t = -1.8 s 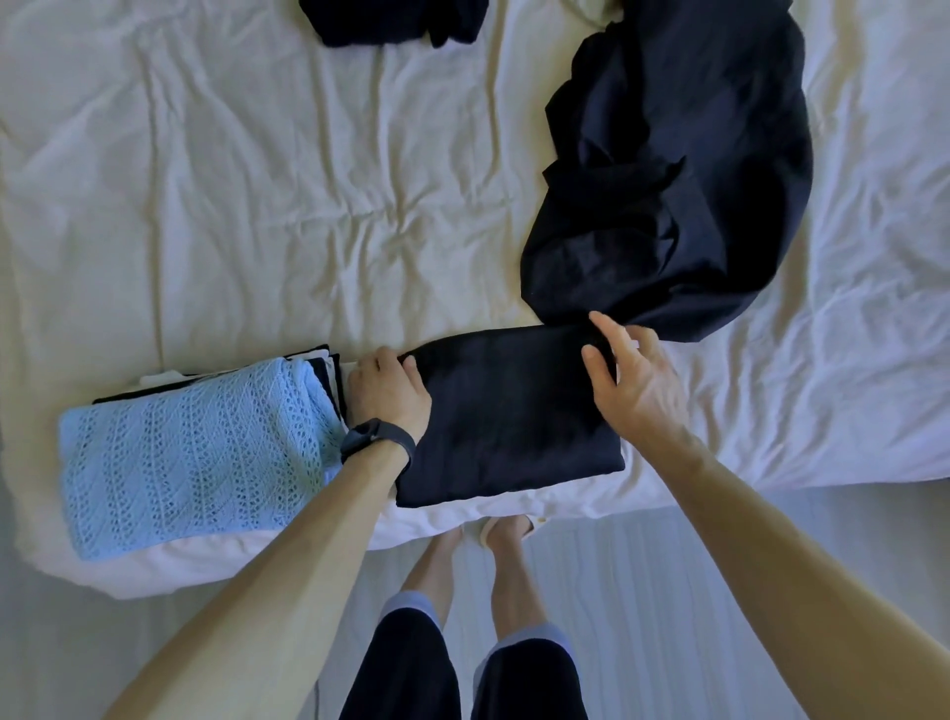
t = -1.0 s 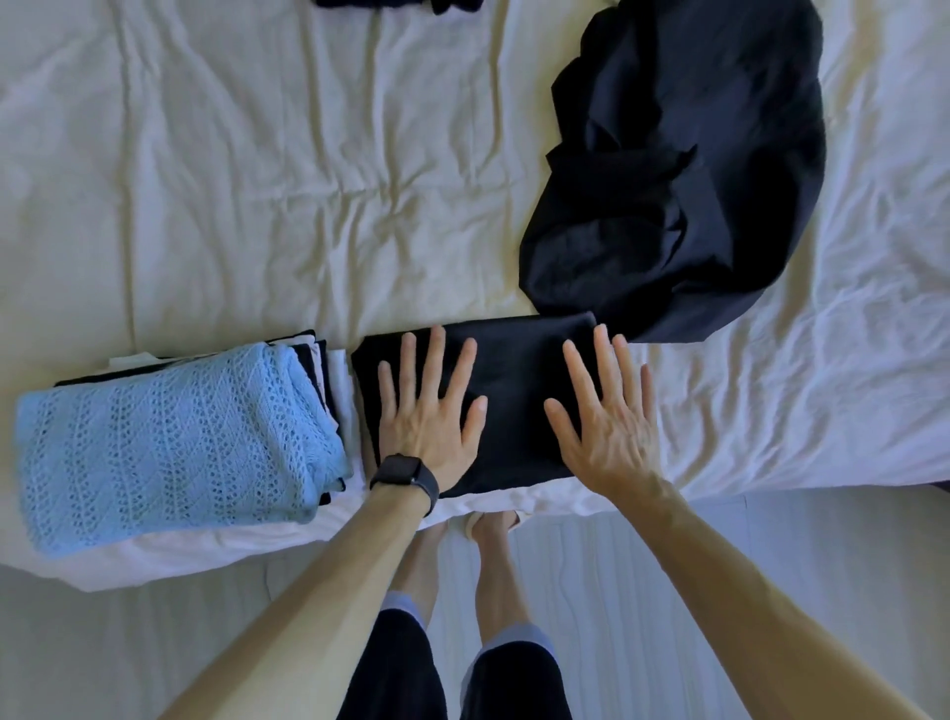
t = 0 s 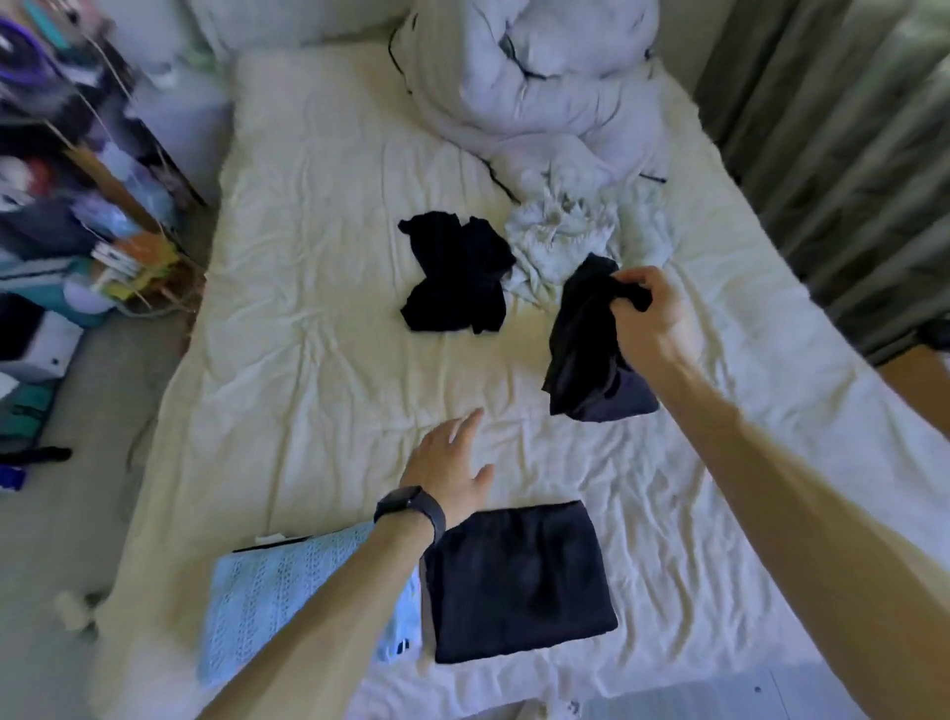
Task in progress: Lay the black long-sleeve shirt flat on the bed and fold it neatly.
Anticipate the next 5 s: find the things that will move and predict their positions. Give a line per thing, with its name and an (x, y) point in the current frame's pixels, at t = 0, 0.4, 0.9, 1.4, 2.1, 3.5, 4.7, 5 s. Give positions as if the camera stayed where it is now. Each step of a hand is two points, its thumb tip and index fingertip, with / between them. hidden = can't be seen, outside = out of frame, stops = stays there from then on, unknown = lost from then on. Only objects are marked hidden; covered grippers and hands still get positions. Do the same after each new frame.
black long-sleeve shirt with white piping: (597, 344) (265, 230) outside outside outside outside outside outside
left hand: (489, 461)/(476, 403) (47, 188)/(19, 160) unknown
right hand: (623, 300)/(611, 277) outside outside outside outside outside outside outside

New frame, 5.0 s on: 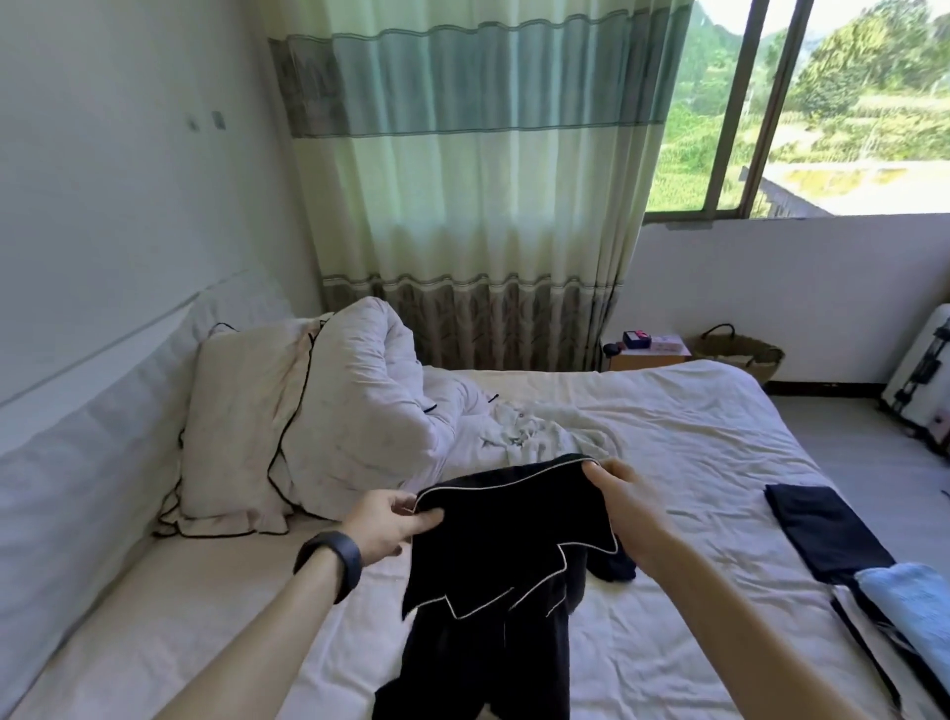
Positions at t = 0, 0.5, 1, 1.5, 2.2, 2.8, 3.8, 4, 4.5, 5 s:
black long-sleeve shirt with white piping: (497, 594) (513, 679) (430, 654) (344, 627) (319, 602) (252, 649) outside outside outside (348, 603)
left hand: (439, 511)/(432, 515) (430, 606)/(443, 625) (360, 586)/(352, 577) (286, 540)/(275, 550) (277, 505)/(281, 519) (244, 457)/(198, 478) outside outside (167, 593)/(135, 623) (323, 501)/(311, 501)
right hand: (584, 466)/(578, 481) (614, 606)/(610, 624) (517, 598)/(528, 591) (435, 553)/(441, 528) (418, 509)/(421, 520) (418, 532)/(430, 565) outside outside (377, 591)/(407, 623) (430, 502)/(444, 493)

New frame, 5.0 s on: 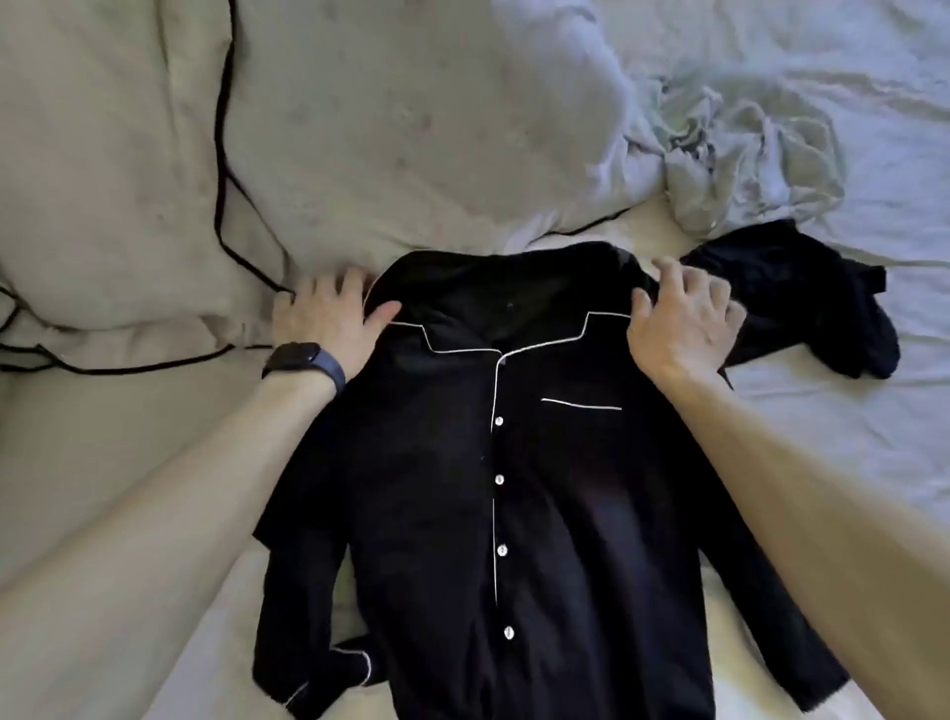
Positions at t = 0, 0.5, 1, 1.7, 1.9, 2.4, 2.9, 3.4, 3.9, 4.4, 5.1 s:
black long-sleeve shirt with white piping: (512, 490) (503, 501) (516, 519) (532, 544) (542, 565) (540, 583) (536, 582) (545, 603) (566, 608) (535, 568) (630, 541)
left hand: (390, 298)/(350, 293) (424, 697)/(392, 632) outside/(399, 683) outside/(436, 687) outside outside outside outside outside (659, 662)/(666, 596) (735, 530)/(726, 494)
right hand: (640, 289)/(660, 267) outside/(602, 658) outside/(698, 681) outside outside outside outside outside outside (773, 631)/(801, 612) (930, 559)/outside

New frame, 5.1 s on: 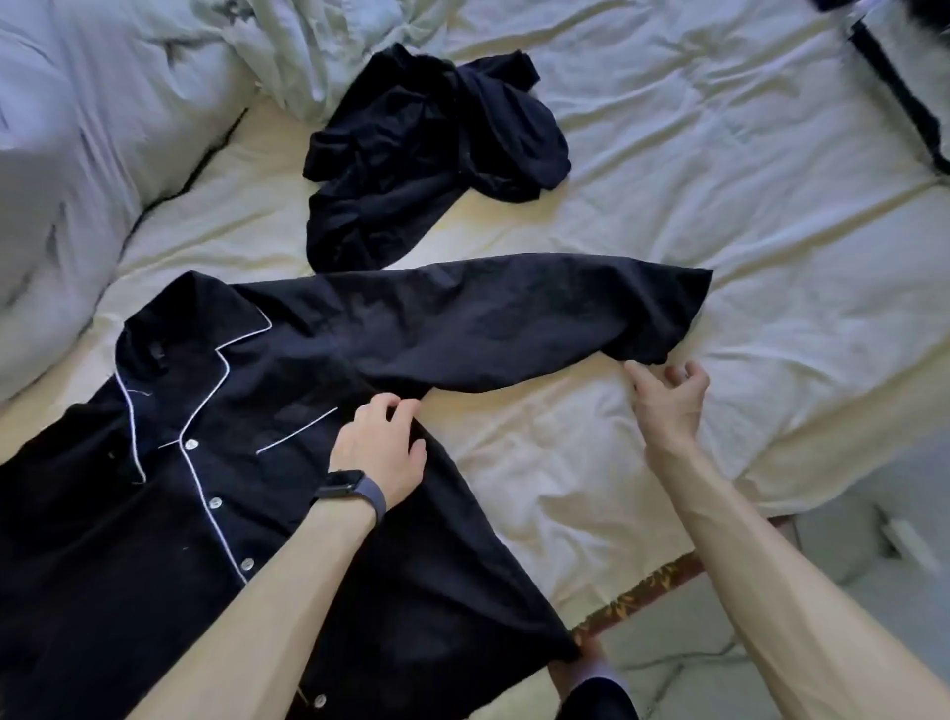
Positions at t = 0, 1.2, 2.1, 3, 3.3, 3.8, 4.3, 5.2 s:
black long-sleeve shirt with white piping: (260, 527) (518, 375) (279, 498) (219, 582) outside (106, 635) outside outside
left hand: (420, 438)/(415, 401) (681, 218)/(661, 222) (374, 409)/(343, 374) outside outside outside outside outside
right hand: (625, 362)/(680, 366) (687, 239)/(674, 266) (400, 390)/(386, 344) (176, 665)/(160, 595) (184, 655)/(170, 580) (109, 640)/(132, 613) outside outside

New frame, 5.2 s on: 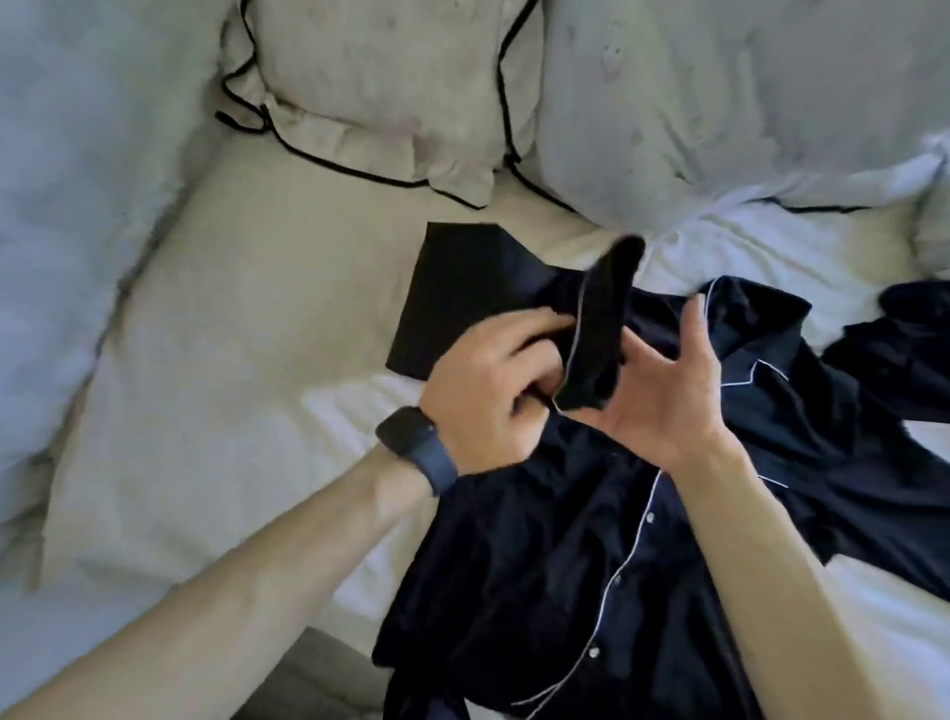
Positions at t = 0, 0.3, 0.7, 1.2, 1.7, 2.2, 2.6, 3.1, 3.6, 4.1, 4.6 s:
black long-sleeve shirt with white piping: (631, 512) (674, 553) (659, 536) (691, 563) (652, 516) (647, 491) (656, 479) (676, 484) (681, 480) (705, 486) (674, 493)
left hand: (524, 391)/(540, 386) outside (572, 655)/(622, 600) (610, 553)/(615, 499) (530, 440)/(516, 396) (575, 364)/(552, 346) (674, 270)/(642, 254) (665, 266)/(674, 268) (693, 268)/(659, 275) (631, 330)/(633, 301) (527, 400)/(523, 397)
right hand: (687, 293)/(578, 320) (742, 682)/(726, 621) outside (752, 611)/(758, 589) (684, 305)/(687, 308) (713, 357)/(709, 351) (756, 352)/(769, 343) (841, 322)/(824, 336) (814, 336)/(814, 338) (731, 365)/(728, 361) (620, 308)/(621, 309)

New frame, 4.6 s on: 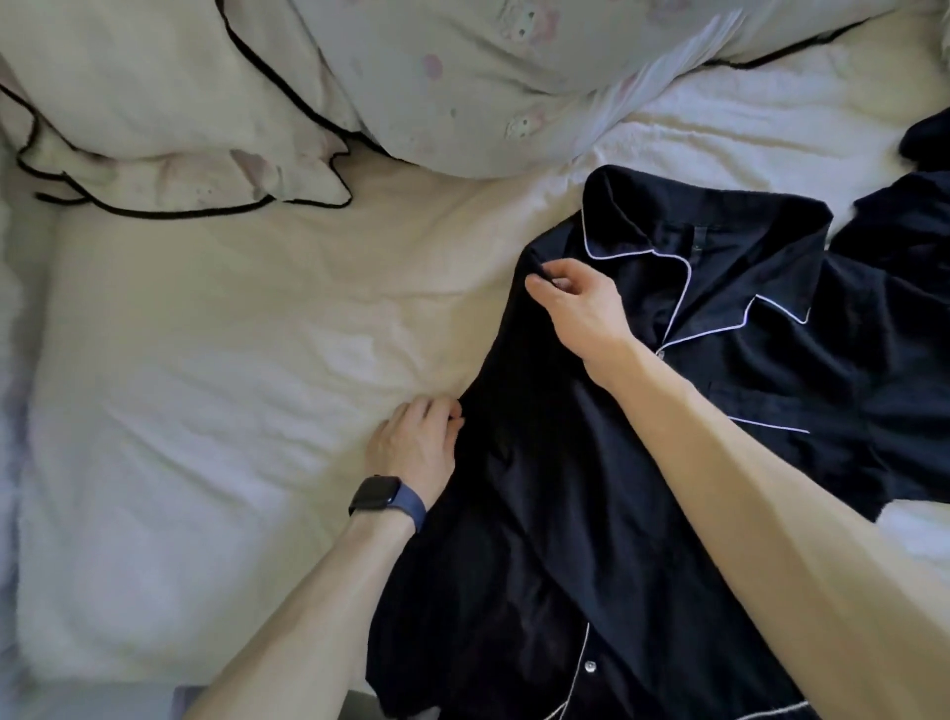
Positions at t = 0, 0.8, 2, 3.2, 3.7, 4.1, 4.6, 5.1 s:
black long-sleeve shirt with white piping: (631, 497) (599, 468) (618, 488) (618, 488) (618, 488) (713, 522) (632, 481) (658, 495)
left hand: (454, 413)/(452, 409) (387, 412)/(404, 388) (448, 308)/(425, 304) (620, 503)/(594, 442) (909, 444)/(885, 382) (928, 401)/(865, 363) (902, 308)/(838, 345) (705, 463)/(711, 459)
right hand: (528, 278)/(528, 280) (512, 253)/(499, 232) (558, 387)/(582, 352) (702, 658)/(728, 579) outside outside (814, 717)/(782, 681) (654, 673)/(615, 627)

